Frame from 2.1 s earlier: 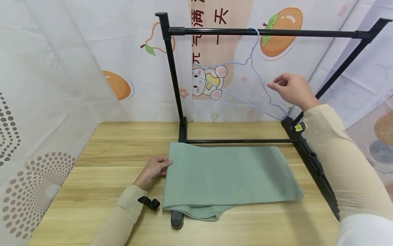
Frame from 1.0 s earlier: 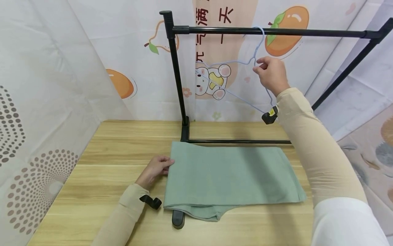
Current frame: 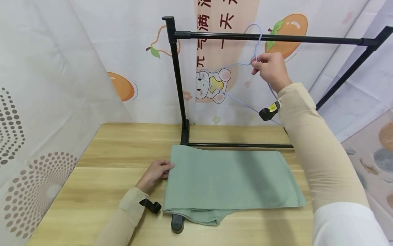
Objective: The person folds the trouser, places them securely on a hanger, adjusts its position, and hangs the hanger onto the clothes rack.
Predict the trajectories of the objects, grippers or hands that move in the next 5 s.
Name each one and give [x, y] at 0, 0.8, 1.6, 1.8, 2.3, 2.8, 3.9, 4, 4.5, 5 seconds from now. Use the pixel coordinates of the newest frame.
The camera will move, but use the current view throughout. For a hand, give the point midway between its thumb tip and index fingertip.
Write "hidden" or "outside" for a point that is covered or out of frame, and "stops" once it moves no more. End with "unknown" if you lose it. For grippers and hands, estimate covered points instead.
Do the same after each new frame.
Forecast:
light blue wire hanger: [254, 63] [258, 70] [251, 103] [251, 111] [247, 133] [245, 140] [226, 148] [223, 150] [221, 154] [219, 157]
right hand: [251, 62] [257, 67] [252, 102] [251, 111] [247, 134] [246, 142] [225, 151] [223, 152] [219, 156] [217, 158]

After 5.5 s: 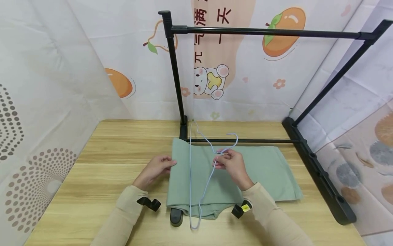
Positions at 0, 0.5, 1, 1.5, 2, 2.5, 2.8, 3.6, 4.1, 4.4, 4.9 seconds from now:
light blue wire hanger: [217, 154] [215, 156] [214, 156] [214, 156] [213, 157] [212, 157] [212, 157] [207, 156] [201, 156] [194, 156] [182, 157]
sage green trousers: [230, 176] [234, 176] [239, 177] [240, 176] [242, 174] [243, 174] [242, 174] [240, 175] stops
left hand: [174, 164] [189, 165] [196, 192] [197, 192] [195, 160] [199, 161] [200, 162] [193, 153] [189, 150] [186, 147] [179, 144]
right hand: [215, 156] [213, 157] [212, 158] [211, 159] [210, 160] [210, 160] [209, 161] [201, 174] [194, 175] [189, 174] [178, 174]

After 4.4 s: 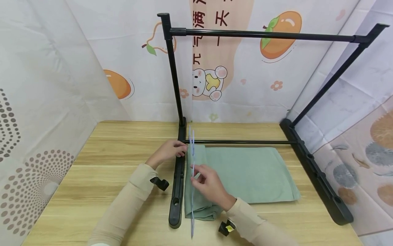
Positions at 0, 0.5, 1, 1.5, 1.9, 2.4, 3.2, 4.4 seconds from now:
light blue wire hanger: [193, 157] [181, 158] [170, 160] [164, 162] [163, 162] [163, 162] [161, 161] [165, 162]
sage green trousers: [238, 176] [238, 176] [238, 176] [238, 176] [238, 176] [238, 176] [237, 176] [220, 168]
left hand: [184, 148] [178, 145] [178, 145] [174, 145] [173, 144] [173, 145] [172, 143] [176, 143]
right hand: [188, 175] [177, 175] [170, 178] [173, 180] [192, 170] [205, 170] [191, 167] [223, 142]

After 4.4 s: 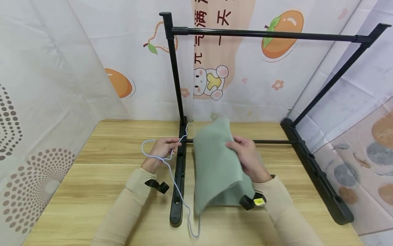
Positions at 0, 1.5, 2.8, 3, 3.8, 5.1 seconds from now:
light blue wire hanger: [166, 161] [177, 160] [180, 158] stops
sage green trousers: [221, 167] [237, 178] stops
left hand: [177, 142] [188, 144] [192, 144] stops
right hand: [225, 141] [254, 159] [268, 183] [275, 194] [260, 162] [265, 188]

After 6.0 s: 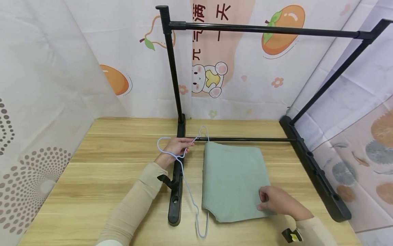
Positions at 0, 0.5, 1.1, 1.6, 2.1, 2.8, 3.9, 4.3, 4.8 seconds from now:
light blue wire hanger: [179, 158] [179, 158] [182, 156] [189, 154] [194, 153] [199, 154] [211, 124] [221, 99] [228, 81]
sage green trousers: [236, 181] [236, 181] [236, 181] [236, 181] [236, 181] [238, 180] [228, 181] [218, 170] [215, 167]
left hand: [191, 143] [191, 142] [193, 142] [197, 142] [201, 141] [203, 141] [207, 117] [209, 103] [205, 87]
right hand: [260, 207] [250, 196] [242, 192] [231, 186] [210, 181] [193, 187] [208, 165] [219, 147] [230, 126]

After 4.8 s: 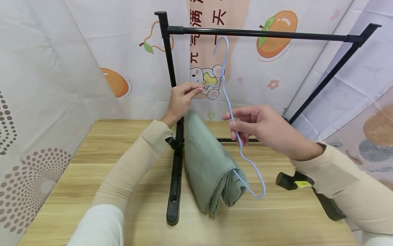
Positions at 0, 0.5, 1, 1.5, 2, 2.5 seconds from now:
light blue wire hanger: [223, 82] [231, 71] [235, 51] [236, 37] [235, 54] hidden
sage green trousers: [211, 164] [222, 145] [232, 125] [233, 111] [230, 113] hidden
left hand: [202, 88] [204, 79] [207, 62] [209, 52] [210, 66] unknown
right hand: [225, 123] [248, 109] [263, 75] [262, 57] [257, 75] unknown

